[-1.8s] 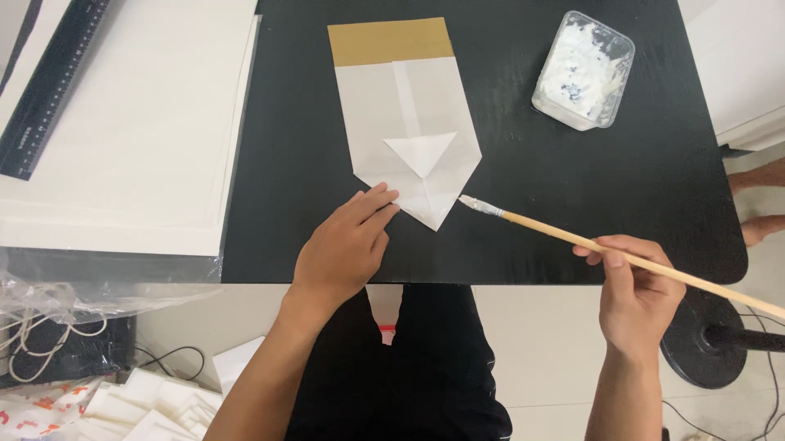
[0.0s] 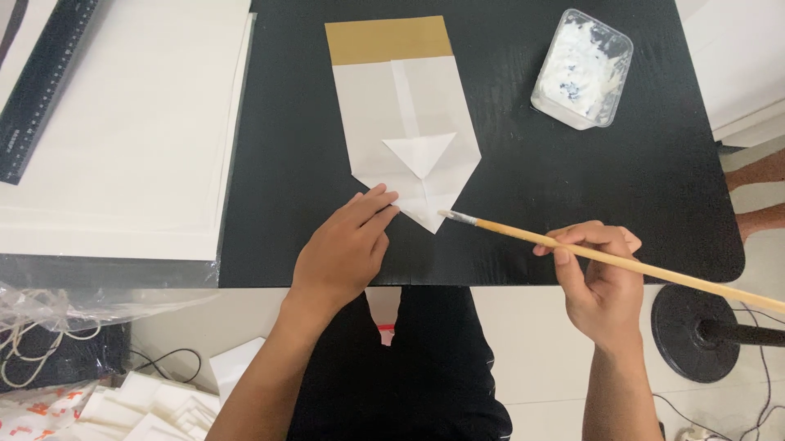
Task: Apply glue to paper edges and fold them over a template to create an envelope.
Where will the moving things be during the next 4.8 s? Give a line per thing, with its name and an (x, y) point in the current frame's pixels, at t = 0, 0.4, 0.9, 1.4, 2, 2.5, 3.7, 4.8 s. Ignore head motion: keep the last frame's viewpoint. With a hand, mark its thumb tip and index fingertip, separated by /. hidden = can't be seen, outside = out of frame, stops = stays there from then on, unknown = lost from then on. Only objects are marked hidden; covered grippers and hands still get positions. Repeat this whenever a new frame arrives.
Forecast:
wooden glue brush: (611, 260) (614, 259) (613, 272) (618, 262) (610, 268) (616, 265) (618, 261) (545, 108)
left hand: (378, 225)/(396, 209) (379, 225)/(396, 209) (378, 226)/(397, 209) (378, 226)/(396, 210) (377, 225)/(396, 210) (378, 227)/(396, 210) (378, 226)/(396, 209) (337, 191)/(361, 172)
right hand: (557, 244)/(561, 243) (562, 243)/(567, 243) (555, 253)/(560, 254) (569, 242)/(576, 239) (558, 251)/(562, 252) (561, 245)/(565, 245) (562, 242)/(567, 243) (473, 134)/(467, 130)

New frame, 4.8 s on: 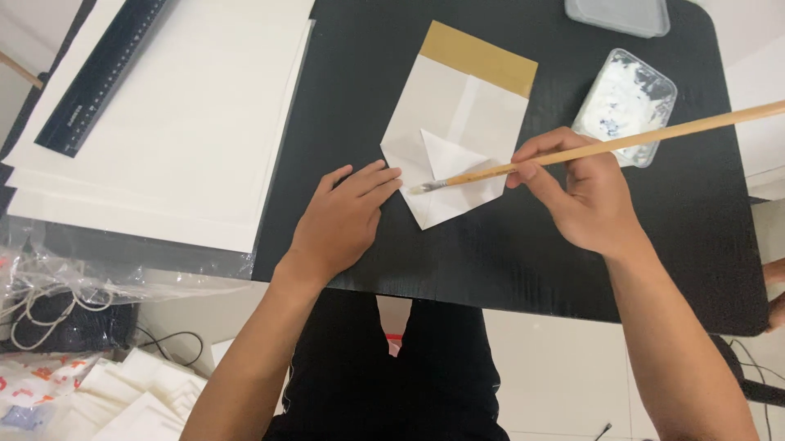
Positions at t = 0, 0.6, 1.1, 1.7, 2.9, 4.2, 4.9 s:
wooden glue brush: (599, 148) (587, 165) (589, 159) (578, 178) (578, 179) (586, 191) (587, 178)
right hand: (521, 164)/(515, 159) (500, 183)/(491, 174) (512, 178)/(508, 182) (498, 184)/(495, 177) (496, 185)/(491, 184) (492, 196)/(485, 209) (491, 187)/(485, 205)

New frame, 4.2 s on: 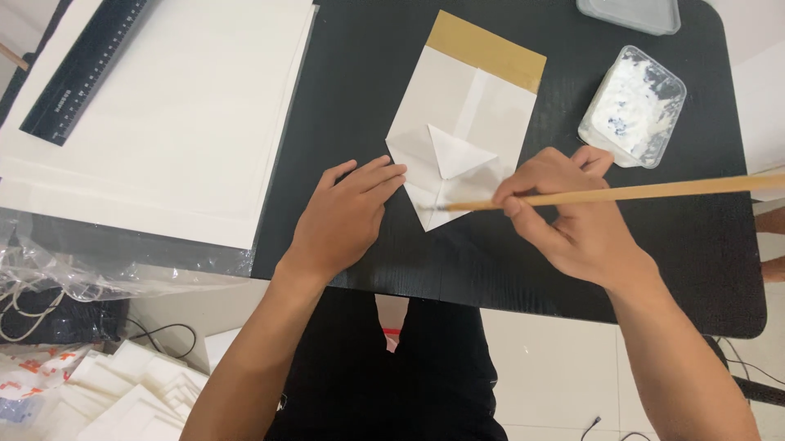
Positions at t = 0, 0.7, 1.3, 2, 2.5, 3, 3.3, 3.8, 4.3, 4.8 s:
wooden glue brush: (604, 195) (605, 182) (606, 179) (602, 187) (604, 188) (606, 192) (600, 196) (600, 190) (605, 178) (610, 168)
right hand: (505, 198)/(497, 210) (505, 188)/(497, 206) (509, 178)/(498, 200) (497, 181)/(487, 198) (497, 184)/(487, 202) (494, 193)/(489, 212) (492, 183)/(480, 196) (493, 179)/(482, 190) (499, 179)/(488, 194) (512, 172)/(499, 189)

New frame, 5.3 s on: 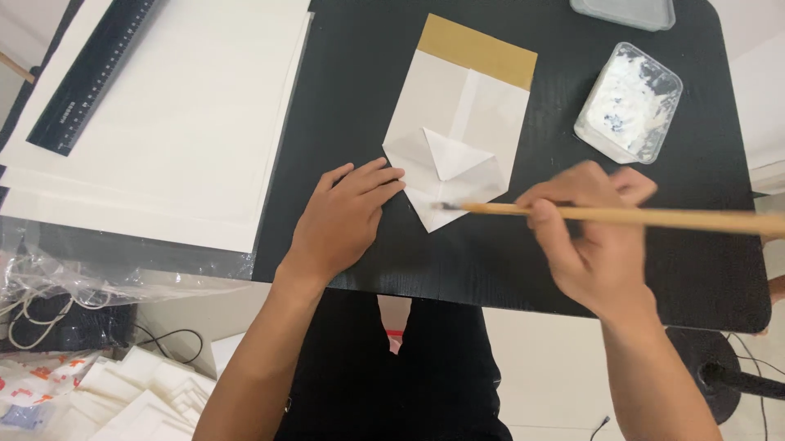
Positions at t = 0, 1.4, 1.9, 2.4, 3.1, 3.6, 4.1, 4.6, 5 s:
wooden glue brush: (608, 216) (659, 326) (650, 333) (647, 328) (650, 325) (649, 323) (593, 303) (701, 278) (728, 205)
white paper envelope on brown template: (460, 121) (456, 130) (457, 129) (457, 129) (456, 129) (458, 131) (458, 131) (457, 136) (446, 169)
left hand: (372, 199)/(402, 187) (390, 207)/(412, 212) (390, 207)/(412, 212) (391, 206)/(412, 212) (390, 206)/(410, 213) (390, 205)/(410, 212) (387, 203)/(408, 201) (392, 215)/(415, 208) (427, 293)/(413, 246)
right hand: (535, 198)/(524, 206) (563, 282)/(559, 274) (554, 288)/(548, 282) (554, 289)/(546, 283) (559, 283)/(547, 278) (562, 283)/(551, 283) (509, 258)/(497, 252) (659, 250)/(654, 253) (702, 185)/(690, 172)

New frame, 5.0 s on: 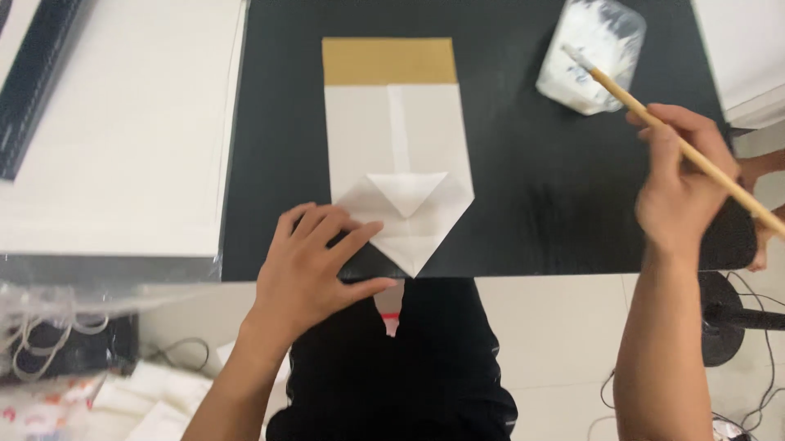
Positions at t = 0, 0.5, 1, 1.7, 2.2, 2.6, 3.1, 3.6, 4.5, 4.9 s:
wooden glue brush: (677, 142) (579, 267) (598, 256) (619, 128) stops
left hand: (394, 274)/(375, 228) (396, 275)/(374, 227) (396, 272)/(374, 228) (396, 273)/(383, 223) (424, 272)/(404, 222) (397, 240)/(391, 206) (390, 229)/(385, 194) (390, 228)/(382, 194) (394, 241)/(389, 212) (453, 317)/(435, 251)
right hand: (662, 126)/(650, 114) (558, 260)/(550, 263) (616, 260)/(612, 246) (606, 133)/(618, 100) (610, 218)/(734, 129) unknown

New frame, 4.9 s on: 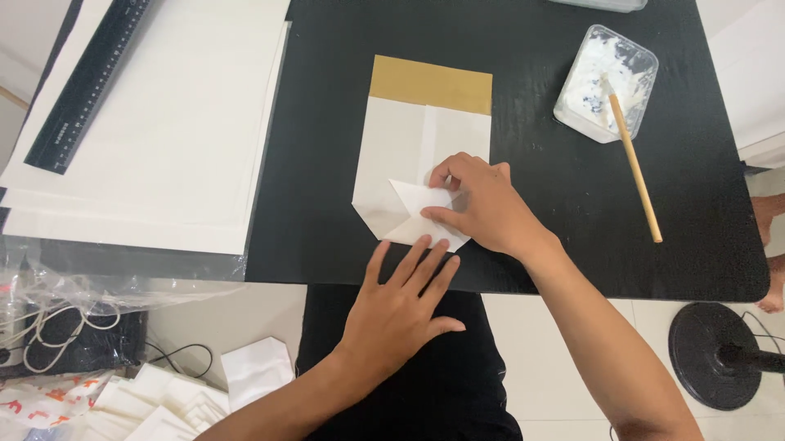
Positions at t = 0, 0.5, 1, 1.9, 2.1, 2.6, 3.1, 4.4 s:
white paper envelope on brown template: (426, 154) (437, 155) (438, 155) (440, 162) (442, 160) (438, 152) (433, 164) (431, 220)
left hand: (468, 324)/(454, 258) (459, 319)/(435, 249) (457, 320)/(438, 249) (444, 304)/(431, 253) (405, 232)/(408, 192) (416, 215)/(415, 201) (432, 224)/(429, 211) (398, 316)/(409, 312)
right hand: (426, 215)/(435, 192) (422, 215)/(433, 193) (422, 215)/(433, 194) (424, 214)/(422, 188) (428, 216)/(422, 184) (437, 216)/(429, 193) (450, 233)/(446, 212) (497, 292)/(481, 303)

